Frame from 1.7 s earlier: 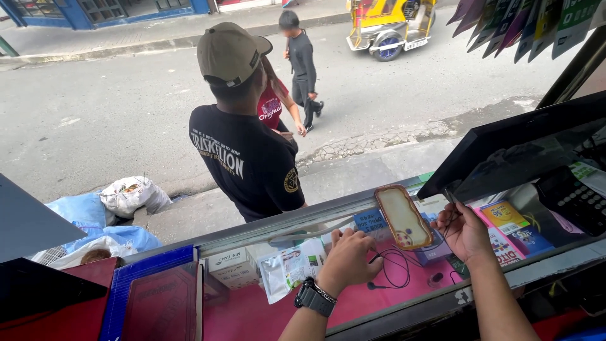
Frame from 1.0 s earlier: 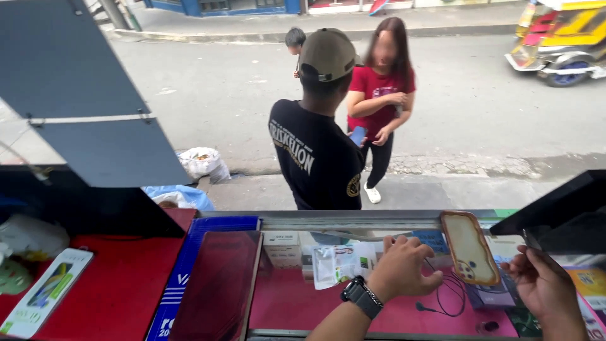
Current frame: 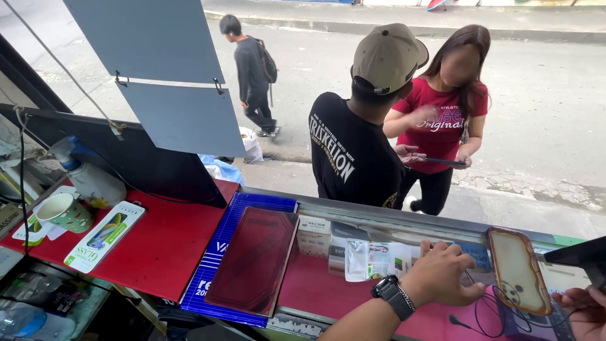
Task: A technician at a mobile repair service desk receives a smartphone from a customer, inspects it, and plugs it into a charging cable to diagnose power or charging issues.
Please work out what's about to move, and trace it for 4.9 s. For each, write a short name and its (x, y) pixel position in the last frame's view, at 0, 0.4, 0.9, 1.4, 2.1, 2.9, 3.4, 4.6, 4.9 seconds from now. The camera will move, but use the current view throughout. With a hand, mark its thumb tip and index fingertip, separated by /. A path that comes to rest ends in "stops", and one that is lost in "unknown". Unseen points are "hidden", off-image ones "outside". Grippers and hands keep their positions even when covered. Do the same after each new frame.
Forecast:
left hand: (483, 289)/(472, 270) (488, 286)/(472, 269) (489, 286)/(476, 276) (480, 285)/(470, 284) (485, 284)/(475, 286) (486, 285)/(475, 283) (487, 280)/(475, 273) stops
right hand: (588, 284)/(580, 285) (590, 289)/(586, 282) (598, 292)/(589, 288) (600, 290)/(592, 292) (593, 294)/(598, 291) (598, 302)/(604, 298) (602, 295)/(592, 283) (597, 292)/(590, 286) (594, 290)/(591, 291)

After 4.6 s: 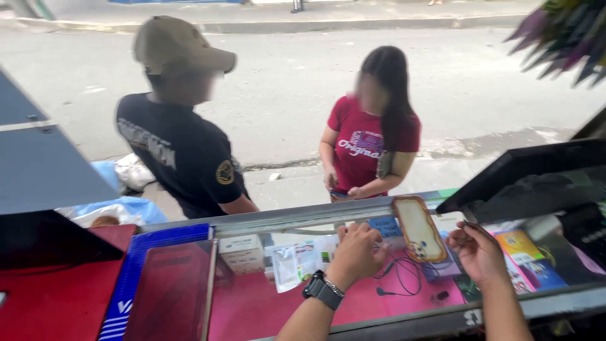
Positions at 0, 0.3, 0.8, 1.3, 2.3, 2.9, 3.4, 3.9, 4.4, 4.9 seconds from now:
left hand: (387, 247)/(380, 244) (387, 246)/(379, 244) (390, 248)/(381, 246) (389, 247)/(380, 245) (380, 248)/(371, 243) (380, 249)/(372, 240) (380, 246)/(373, 240) (384, 244)/(377, 239) (386, 242)/(378, 242) (378, 232)/(370, 232)

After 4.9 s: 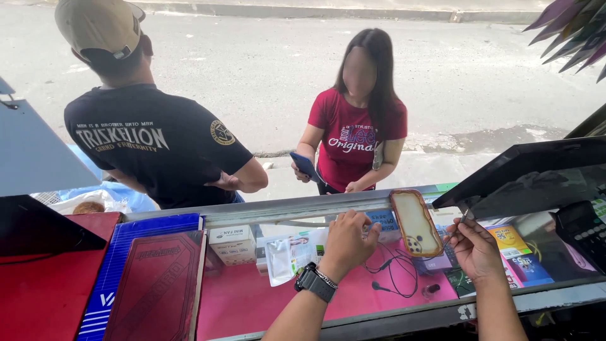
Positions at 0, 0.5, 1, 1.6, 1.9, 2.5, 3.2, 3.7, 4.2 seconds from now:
dark blue smartphone: (307, 168) (307, 168) (285, 185) (298, 202) (330, 211) (330, 213) (352, 221) (357, 227) (357, 227)
black wired earphones: (401, 274) (394, 270) (395, 269) (394, 272) (375, 296) (366, 308) (362, 309) (363, 310) (369, 307)
left hand: (378, 225)/(369, 226) (331, 192)/(311, 184) (304, 185)/(280, 183) (286, 192)/(290, 184) (300, 190)/(335, 182) (292, 188)/(335, 183) (340, 204)/(382, 214) (340, 208)/(384, 216) (341, 208)/(383, 210)
right hand: (458, 226)/(457, 221) (456, 227)/(455, 222) (456, 229)/(456, 225) (455, 242)/(455, 233) (384, 266)/(377, 257) (355, 268)/(349, 264) (359, 276)/(353, 279) (366, 281)/(358, 276) (422, 266)/(418, 276)

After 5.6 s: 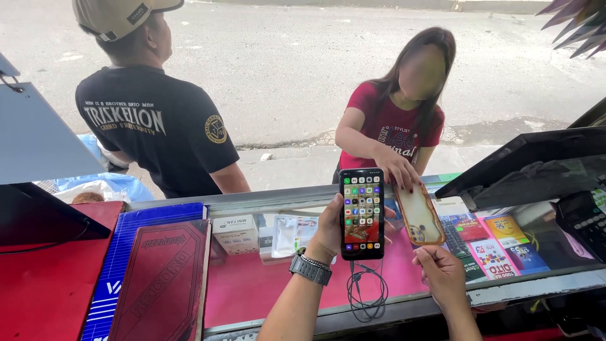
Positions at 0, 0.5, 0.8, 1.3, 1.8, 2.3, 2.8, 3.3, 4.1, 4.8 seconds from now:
right hand: (420, 251)/(415, 256) (415, 257)/(408, 259) (366, 263)/(358, 259) (359, 259)/(352, 257) (362, 260)/(357, 261) (360, 259)/(352, 258) (357, 260)/(354, 257) (360, 261)/(352, 254) (356, 261)/(352, 254) (359, 261)/(352, 261)

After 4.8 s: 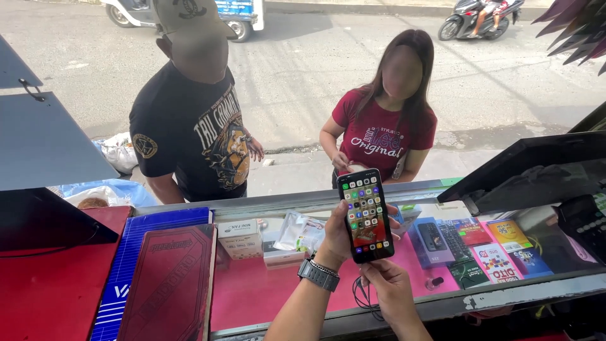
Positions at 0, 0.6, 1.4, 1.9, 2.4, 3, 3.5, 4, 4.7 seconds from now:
dark blue smartphone: (365, 216) (368, 220) (369, 213) (364, 211) (374, 204) (368, 213) (370, 205) (369, 212) (368, 215)
left hand: (346, 203)/(386, 198) (349, 203)/(389, 201) (367, 214)/(386, 194) (354, 206)/(388, 201) (364, 201)/(376, 186) (358, 210)/(364, 183) (356, 204)/(373, 187) (352, 206)/(386, 201) (348, 206)/(384, 202)
right hand: (363, 265)/(356, 265) (363, 263)/(360, 271) (366, 264)/(359, 261) (368, 268)/(363, 261) outside outside outside outside outside

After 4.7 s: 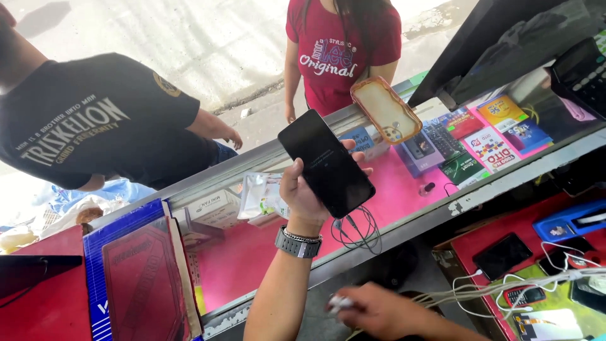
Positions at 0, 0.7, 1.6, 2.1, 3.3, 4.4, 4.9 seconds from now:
dark blue smartphone: (326, 164) (334, 170) (332, 170) (330, 168) (347, 172) stops
bunch of white charging cables: (464, 292) (472, 274) (466, 261) (463, 265) (416, 244) (411, 245) (410, 248)
left hand: (300, 161)/(340, 142) (303, 159)/(343, 144) (301, 159)/(339, 143) (319, 168)/(352, 152) (324, 165)/(369, 149) (309, 163)/(366, 148) (302, 165)/(366, 147)
right hand: (339, 312)/(329, 309) (383, 238)/(372, 243) (364, 226)/(372, 237) (364, 222)/(368, 229) (401, 193)/(386, 216) (398, 204)/(385, 221) (389, 210)/(382, 222)

